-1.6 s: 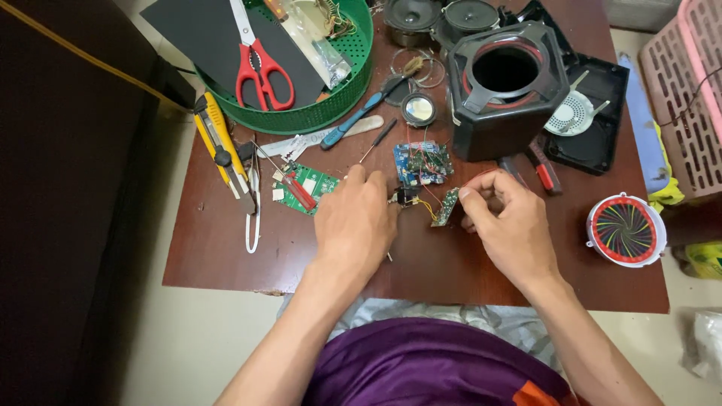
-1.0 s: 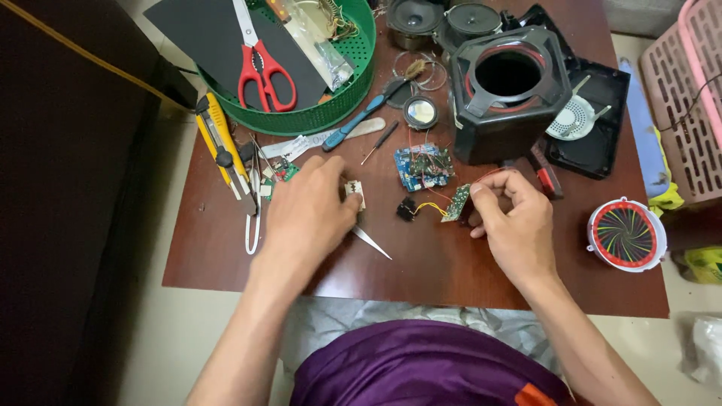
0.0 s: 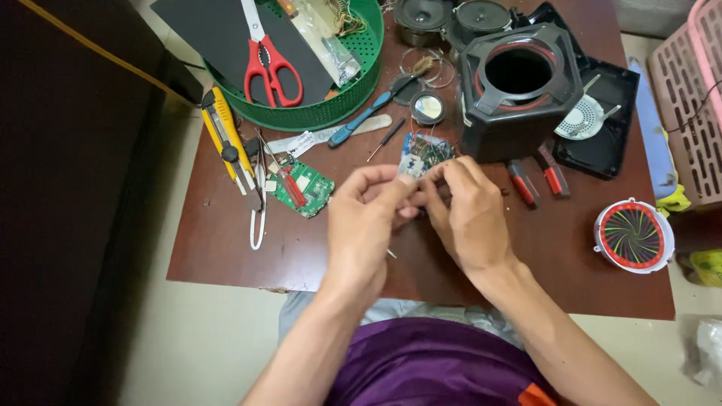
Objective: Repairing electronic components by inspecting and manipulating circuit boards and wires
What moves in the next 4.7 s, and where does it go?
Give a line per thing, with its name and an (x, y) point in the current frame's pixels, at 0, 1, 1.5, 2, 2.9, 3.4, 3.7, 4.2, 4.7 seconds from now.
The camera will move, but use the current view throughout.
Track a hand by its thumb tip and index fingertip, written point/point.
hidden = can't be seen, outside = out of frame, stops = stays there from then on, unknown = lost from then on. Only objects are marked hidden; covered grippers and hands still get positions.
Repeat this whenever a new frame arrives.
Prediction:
double-edge razor blade: (411, 168) (408, 171) (410, 170) (409, 160) (387, 165) (399, 169) (400, 171) (400, 172) hidden
small green circuit board with yellow wires and black connector: (435, 197) hidden hidden hidden (401, 183) (407, 182) hidden hidden hidden
left hand: (412, 179)/(407, 172) (402, 172)/(396, 178) (404, 173)/(401, 180) (399, 166)/(393, 169) (386, 174)/(384, 177) (396, 176)/(391, 173) (397, 180)/(391, 176) (397, 181)/(390, 182) (401, 182)/(393, 182)
right hand: (426, 178)/(427, 183) (420, 174)/(420, 176) (424, 176)/(423, 177) (415, 176)/(421, 160) (410, 179)/(406, 170) (412, 179)/(414, 176) (414, 177)/(416, 171) (421, 173)/(420, 171) (420, 178)/(422, 180)

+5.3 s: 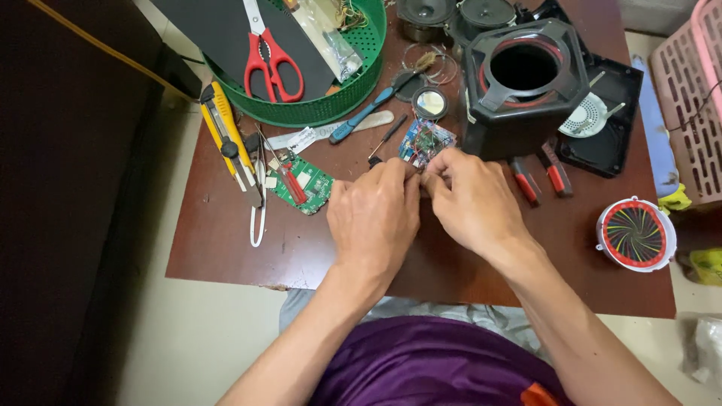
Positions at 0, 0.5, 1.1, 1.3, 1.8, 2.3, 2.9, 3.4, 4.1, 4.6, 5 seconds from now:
double-edge razor blade: hidden (410, 164) (379, 132) (377, 133) (376, 153) (378, 154) (379, 157) (380, 157) (380, 157) (364, 159) (361, 171)
small green circuit board with yellow wires and black connector: hidden hidden hidden hidden hidden hidden hidden hidden hidden (386, 176) (398, 168)
blue circuit board: (426, 141) (420, 138) (408, 123) (408, 125) (402, 128) stops
left hand: (410, 181)/(403, 181) (412, 175)/(408, 170) (380, 147)/(377, 141) (375, 144)/(376, 143) (371, 158)/(371, 162) (370, 159)/(369, 164) (374, 165)/(372, 173) (373, 167)/(371, 174) (375, 165)/(373, 174) (365, 165)/(358, 160) (396, 180)/(378, 160)
right hand: (433, 177)/(427, 179) (422, 161)/(421, 159) (387, 172)/(392, 161) (393, 162)/(395, 160) (389, 160)/(389, 164) (388, 159)/(392, 163) (390, 158)/(391, 163) (390, 159)/(393, 163) (392, 158)/(395, 165) (398, 156)/(400, 159) (415, 160)/(420, 161)

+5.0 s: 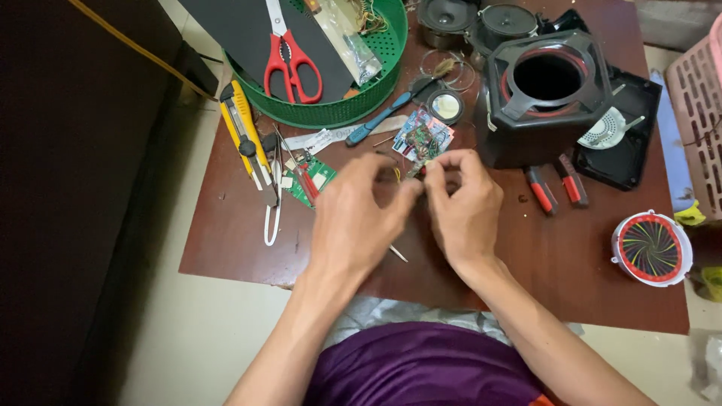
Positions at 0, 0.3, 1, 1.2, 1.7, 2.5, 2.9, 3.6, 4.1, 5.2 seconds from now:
double-edge razor blade: (379, 174) (377, 183) (377, 183) (377, 183) (377, 183) (375, 180) (408, 158) (428, 173) (427, 181) (412, 166)
small green circuit board with yellow wires and black connector: (415, 173) (428, 198) (443, 203) (443, 201) (454, 203) (445, 204) (432, 205) hidden hidden hidden
left hand: (416, 184)/(397, 164) (433, 201)/(429, 190) (450, 210)/(442, 203) (450, 204)/(444, 200) (454, 193)/(445, 198) (378, 196)/(359, 172) (414, 164)/(409, 148) (426, 174)/(423, 172) (420, 185)/(424, 180) (406, 167)/(407, 166)
right hand: (432, 165)/(437, 167) (454, 200)/(450, 203) (467, 207)/(478, 225) (468, 205)/(478, 225) (473, 195)/(471, 213) (468, 191)/(467, 199) (448, 187)/(451, 190) (439, 187)/(442, 188) (439, 183)/(443, 186) (422, 175)/(424, 176)

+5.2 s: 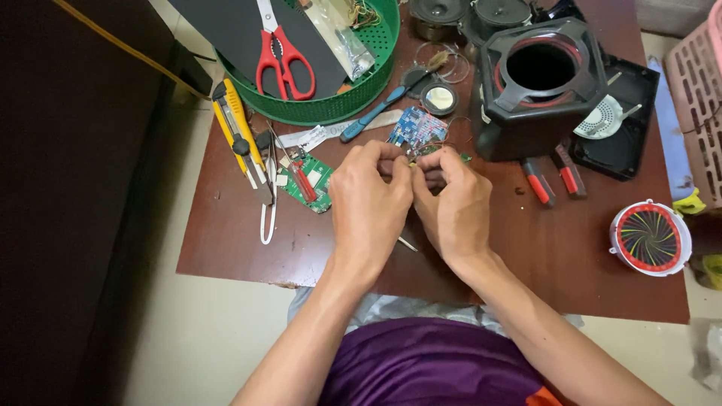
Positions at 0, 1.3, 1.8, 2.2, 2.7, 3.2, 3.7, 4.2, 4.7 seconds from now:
double-edge razor blade: (406, 161) (405, 160) (407, 162) (407, 163) (393, 127) (402, 143) (416, 142) (402, 164) (405, 167)
small green circuit board with yellow wires and black connector: hidden (414, 173) (413, 176) (413, 177) (403, 163) (412, 169) (418, 158) (424, 147) (424, 148)
blue circuit board: (417, 131) (417, 131) (417, 131) (417, 131) (412, 114) (411, 117) (411, 118) (428, 111) (428, 111)
left hand: (399, 162)/(401, 161) (400, 162)/(400, 157) (401, 164)/(401, 158) (400, 164)/(404, 158) (386, 137)/(386, 130) (397, 149)/(397, 147) (407, 152)/(405, 144) (394, 166)/(393, 160) (400, 171)/(398, 170)
right hand: (417, 169)/(419, 171) (412, 174)/(412, 171) (419, 166)/(419, 167) (420, 166)/(420, 167) (412, 145)/(409, 149) (412, 151)/(414, 152) (416, 166)/(419, 166) (419, 166)/(414, 169) (421, 168)/(412, 172)

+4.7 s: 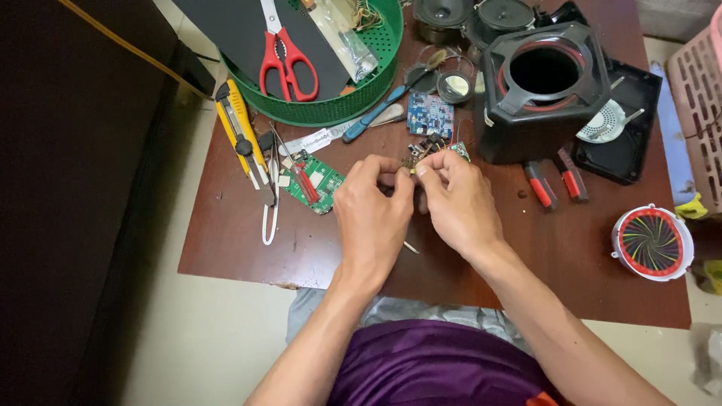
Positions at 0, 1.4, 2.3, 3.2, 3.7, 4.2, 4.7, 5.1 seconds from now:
double-edge razor blade: (407, 169) (414, 169) (414, 168) (414, 168) (416, 170) (417, 168) (417, 170) (397, 152)
left hand: (402, 173)/(400, 172) (408, 173)/(406, 175) (405, 171)/(404, 171) (410, 174)/(409, 173) (411, 176)/(409, 175) (414, 174)/(412, 176) (413, 177)/(411, 179) (395, 165)/(385, 149)
right hand: (423, 170)/(415, 173) (428, 159)/(420, 167) (428, 158)/(419, 165) (430, 158)/(422, 166) (431, 158)/(424, 166) (430, 157)/(423, 166) (431, 159)/(424, 167) (430, 168)/(425, 174)

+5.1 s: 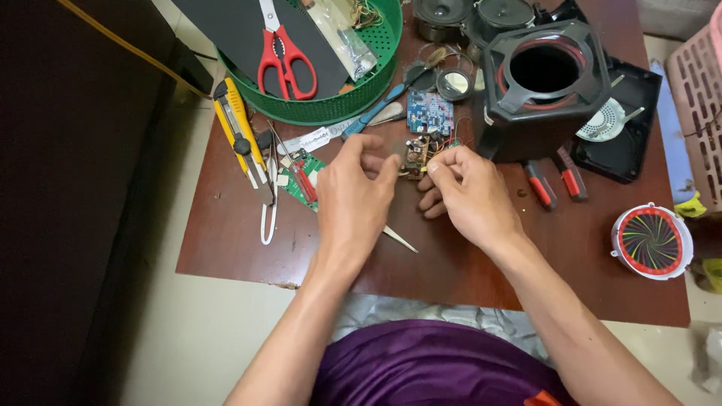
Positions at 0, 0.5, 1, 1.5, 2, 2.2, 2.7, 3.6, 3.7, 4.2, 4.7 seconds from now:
double-edge razor blade: (396, 151) (391, 152) (386, 153) (381, 154) (381, 154) (381, 154) (381, 154) (384, 151) (386, 152) (415, 157) (418, 159)
small green circuit board with yellow wires and black connector: (419, 156) (420, 158) (414, 160) (419, 171) (430, 176) (432, 170) (436, 180) (427, 190) (427, 191) (421, 187) (427, 189)
left hand: (395, 164)/(384, 148) (411, 159)/(413, 137) (419, 167)/(417, 150) (430, 177)/(432, 165) (438, 164)/(431, 161) (441, 154)/(433, 146) (443, 183)/(430, 168) (382, 168)/(366, 159) (380, 166)/(362, 158) (416, 172)/(397, 144) (415, 166)/(418, 168)
right hand: (429, 167)/(424, 173) (438, 171)/(430, 181) (450, 189)/(440, 197) (434, 197)/(445, 205) (468, 185)/(467, 205) (463, 178)/(463, 196) (462, 180)/(456, 164) (435, 173)/(435, 164) (437, 173)/(437, 163) (426, 170)/(427, 162) (430, 169)/(427, 166)

